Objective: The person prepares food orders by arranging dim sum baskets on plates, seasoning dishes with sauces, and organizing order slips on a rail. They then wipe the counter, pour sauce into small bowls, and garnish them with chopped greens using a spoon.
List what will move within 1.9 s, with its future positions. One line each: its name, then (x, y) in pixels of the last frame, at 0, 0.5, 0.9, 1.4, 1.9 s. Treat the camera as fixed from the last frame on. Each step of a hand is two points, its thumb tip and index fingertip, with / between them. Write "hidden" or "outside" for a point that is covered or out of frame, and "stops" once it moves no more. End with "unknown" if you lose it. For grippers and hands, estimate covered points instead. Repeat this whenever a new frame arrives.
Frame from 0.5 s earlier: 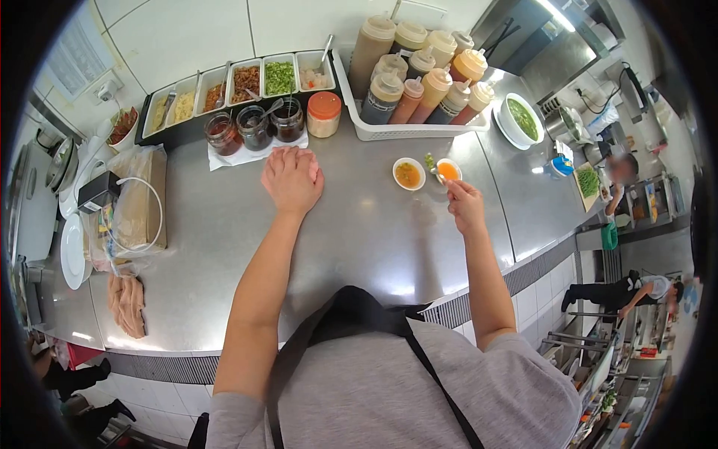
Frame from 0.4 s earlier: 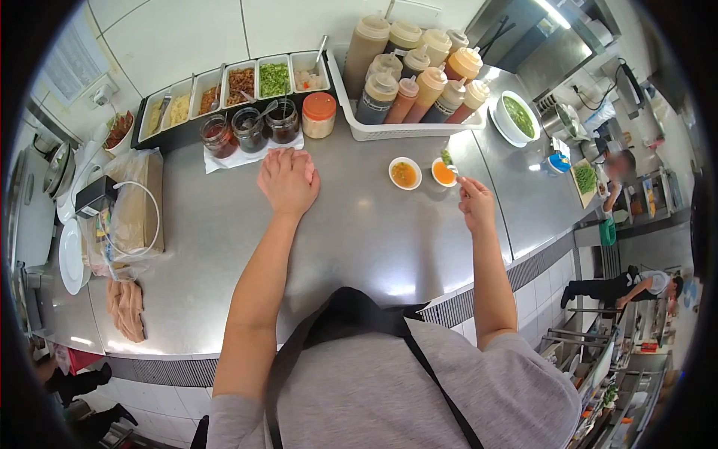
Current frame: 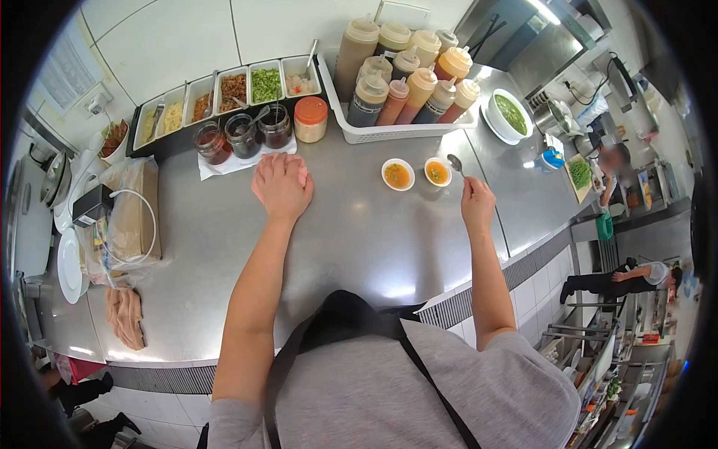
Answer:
metal spoon: (459, 168) (349, 82) hidden hidden hidden
left hand: (305, 174)/(298, 159) (303, 175)/(293, 158) (305, 177)/(293, 158) (385, 204)/(360, 167) (398, 196)/(380, 160)
right hand: (468, 179)/(468, 179) (375, 98)/(366, 95) (291, 70)/(297, 54) (450, 212)/(477, 172) (445, 191)/(459, 150)

